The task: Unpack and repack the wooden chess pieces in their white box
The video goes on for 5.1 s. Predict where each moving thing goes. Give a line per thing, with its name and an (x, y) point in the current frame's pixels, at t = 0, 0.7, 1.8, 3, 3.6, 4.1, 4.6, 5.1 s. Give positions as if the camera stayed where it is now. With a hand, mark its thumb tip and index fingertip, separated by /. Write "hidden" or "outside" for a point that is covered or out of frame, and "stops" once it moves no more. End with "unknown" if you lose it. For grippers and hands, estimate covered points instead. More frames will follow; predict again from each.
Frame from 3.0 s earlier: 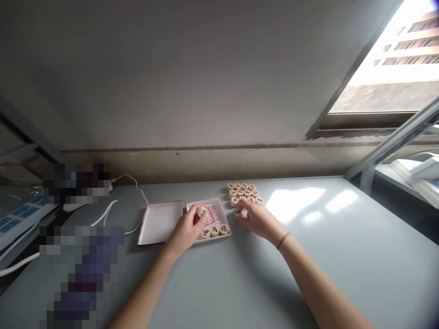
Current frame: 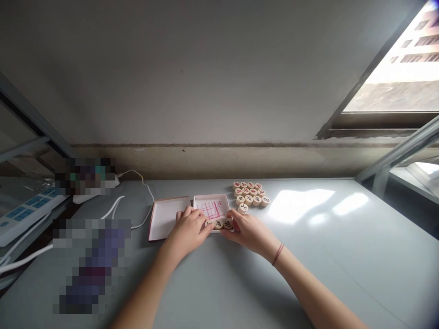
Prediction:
wooden chess piece, black horse: (210, 224) (228, 215) (250, 207) hidden hidden hidden hidden hidden
wooden chess piece, black horse: hidden (218, 215) (242, 202) (253, 206) stops
wooden chess piece, black chariot: (219, 223) (219, 223) (219, 223) (219, 224) (217, 223) (217, 222) (227, 222) (266, 209)
left hand: (213, 224)/(209, 226) (220, 212)/(218, 213) (227, 227)/(227, 208) (221, 230)/(226, 221) (220, 225)/(224, 220) (220, 223)/(223, 219) (226, 218)/(223, 218) (223, 226)/(225, 220)
right hand: (224, 231)/(228, 222) (229, 216)/(227, 212) (242, 212)/(240, 206) (231, 232)/(227, 223) (232, 231)/(229, 227) (233, 231)/(230, 228) (225, 226)/(219, 216) (268, 211)/(268, 211)

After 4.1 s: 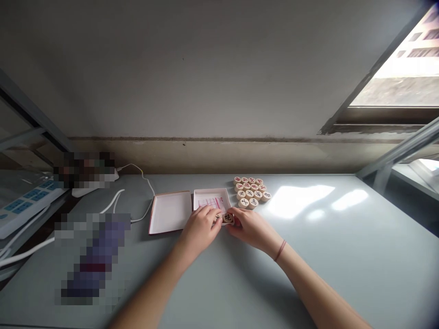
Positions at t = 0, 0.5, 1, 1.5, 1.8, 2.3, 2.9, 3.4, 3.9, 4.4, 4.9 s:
wooden chess piece, black chariot: (217, 217) (228, 216) (266, 204) (261, 206) (261, 207) (261, 207) hidden hidden hidden hidden hidden
wooden chess piece, black chariot: hidden hidden (220, 219) (220, 219) (223, 218) (229, 216) (262, 204) stops
wooden chess piece, black cannon: (228, 218) (228, 218) (228, 218) (228, 218) (228, 218) (228, 218) (228, 218) (228, 218) (228, 218) (227, 216) (233, 210)
left hand: (220, 218)/(223, 214) (226, 213)/(223, 213) (223, 221)/(225, 214) (223, 221)/(219, 216) (220, 217)/(220, 220) (227, 210)/(224, 213) (223, 227)/(219, 215) (221, 226)/(220, 220) (230, 223)/(228, 211) (229, 220)/(226, 220) (226, 212)/(226, 212)
right hand: (233, 226)/(230, 223) (226, 221)/(220, 210) (268, 206)/(268, 206) (263, 205)/(265, 208) (262, 195)/(263, 195) (228, 218)/(222, 213) (265, 207)/(266, 208) (263, 207)/(265, 208) (248, 215)/(246, 206) (234, 224)/(228, 220) (233, 213)/(228, 205)

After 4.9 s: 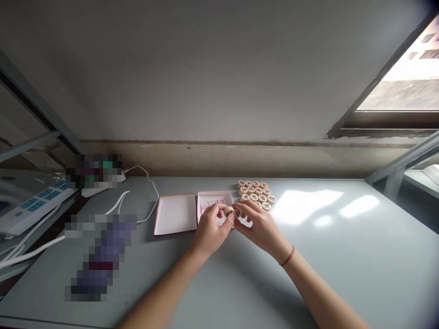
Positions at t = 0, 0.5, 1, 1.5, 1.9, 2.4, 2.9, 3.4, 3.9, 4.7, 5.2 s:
white box tray: (216, 209) (216, 209) (216, 209) (216, 209) (216, 209) (216, 209) (214, 209) (214, 209) (218, 200) stops
red-edged white box lid: (176, 214) (176, 214) (176, 214) (176, 214) (176, 214) (176, 214) (174, 213) (174, 214) (178, 208) (181, 202) (181, 202)
folded red-lined chessboard sheet: (213, 204) (213, 204) (213, 204) (213, 204) (213, 204) (213, 204) (209, 210) (241, 229) (264, 240) (269, 231) (269, 231)
wooden chess piece, black cannon: (238, 213) (279, 212) (275, 212) (275, 212) hidden hidden hidden hidden hidden hidden hidden
wooden chess piece, black cannon: (228, 211) (217, 208) (233, 217) (281, 206) (276, 207) stops
left hand: (231, 215)/(230, 215) (221, 210)/(222, 205) (234, 222)/(238, 205) (225, 221)/(231, 218) (222, 220)/(228, 219) (204, 208)/(210, 207) (205, 233)/(201, 222) (203, 228)/(205, 215) (202, 222)/(203, 223) (215, 234)/(212, 241) (213, 232)/(210, 241)
right hand: (238, 216)/(233, 208) (278, 209)/(282, 212) (238, 221)/(238, 217) (278, 208)/(283, 205) (277, 212)/(281, 209) (273, 206)/(280, 205) (216, 208)/(211, 201) (249, 216)/(249, 214) (263, 238)/(260, 230) (227, 237)/(230, 244) (225, 231)/(230, 239)

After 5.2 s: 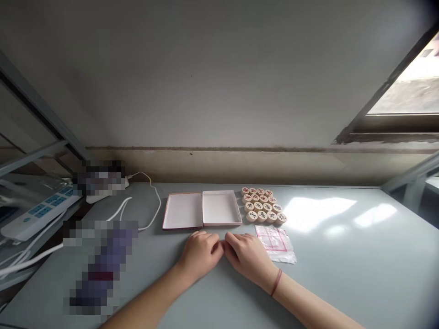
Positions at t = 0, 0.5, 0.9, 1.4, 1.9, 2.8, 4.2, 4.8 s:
white box tray: (222, 208) (222, 208) (222, 208) (222, 208) (222, 208) (221, 207) (234, 250) (234, 251)
folded red-lined chessboard sheet: (276, 243) (276, 243) (276, 243) (276, 243) (276, 243) (272, 242) (229, 246) (230, 246)
left hand: (215, 242)/(212, 252) (216, 243)/(213, 254) (217, 243)/(212, 254) (217, 243)/(212, 255) (218, 243)/(213, 255) (210, 226)/(218, 218) (217, 278)/(218, 285) (202, 228)/(204, 216)
right hand: (227, 242)/(233, 251) (228, 242)/(232, 252) (229, 243)/(233, 252) (229, 243)/(233, 251) (229, 243)/(233, 251) (281, 237)/(275, 236) (236, 247)/(228, 247) (229, 256)/(225, 239)

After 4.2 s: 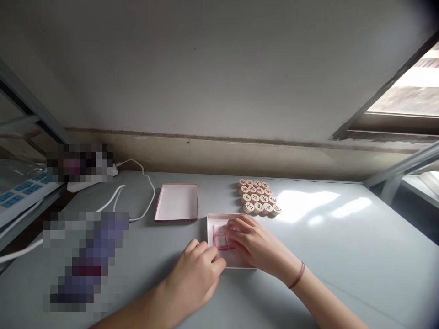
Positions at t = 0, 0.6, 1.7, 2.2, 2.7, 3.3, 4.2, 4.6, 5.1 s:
folded red-lined chessboard sheet: (226, 238) (227, 238) (235, 242) stops
stacked pair of red-character chess pieces: (242, 182) (242, 182) (240, 184) (235, 196) (218, 220) (213, 223) (216, 221) (214, 222) hidden
stacked pair of red-character chess pieces: (250, 182) (250, 182) (250, 182) (250, 182) (250, 182) (250, 182) (250, 182) (247, 182) (236, 187)
left hand: (214, 268)/(215, 275) (198, 219)/(201, 207) (195, 210)/(201, 203) (228, 281)/(236, 245) (210, 233)/(219, 208) (216, 227)/(222, 219) (217, 227)/(224, 214) (216, 224)/(221, 222) (231, 214)/(229, 191)
right hand: (233, 238)/(225, 238) (226, 247)/(221, 230) (242, 184)/(238, 184) (236, 198)/(231, 190) (223, 230)/(216, 223) (223, 225)/(217, 225) (248, 186)/(247, 184) (247, 187)/(245, 180) (235, 188)/(232, 180)

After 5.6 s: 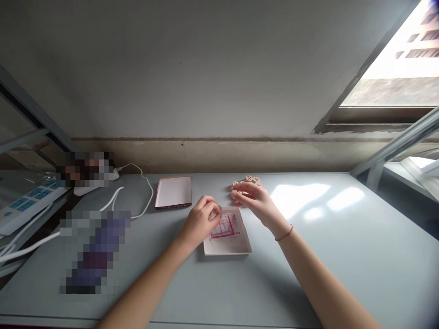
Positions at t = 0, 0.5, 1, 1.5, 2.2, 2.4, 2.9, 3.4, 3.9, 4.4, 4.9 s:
stacked pair of red-character chess pieces: (222, 198) (218, 214) (215, 212) (215, 211) (215, 211) (215, 211) (215, 211) (215, 211) (215, 211) (215, 211) hidden
stacked pair of red-character chess pieces: (248, 178) (248, 178) (248, 178) (247, 177) (224, 202) (226, 206) (230, 210) (224, 210) (224, 211) (224, 211) hidden
stacked pair of red-character chess pieces: (256, 179) (256, 179) (256, 179) (256, 179) (256, 179) (256, 179) (256, 179) (256, 179) (256, 179) (256, 180) (228, 200)
left hand: (218, 213)/(220, 214) (211, 221)/(216, 213) (209, 216)/(216, 211) (209, 215)/(214, 210) (223, 212)/(226, 197) (223, 213)/(226, 208) (227, 219)/(225, 216) (213, 216)/(217, 204) (216, 217)/(217, 206) (219, 221)/(218, 205) (228, 214)/(232, 197)
right hand: (233, 194)/(233, 190) (222, 216)/(221, 216) (218, 217)/(217, 217) (244, 178)/(246, 175) (220, 209)/(218, 203) (233, 199)/(232, 198) (231, 211)/(229, 207) (227, 215)/(226, 217) (229, 210)/(231, 210) (252, 180)/(256, 181) (227, 203)/(228, 203)

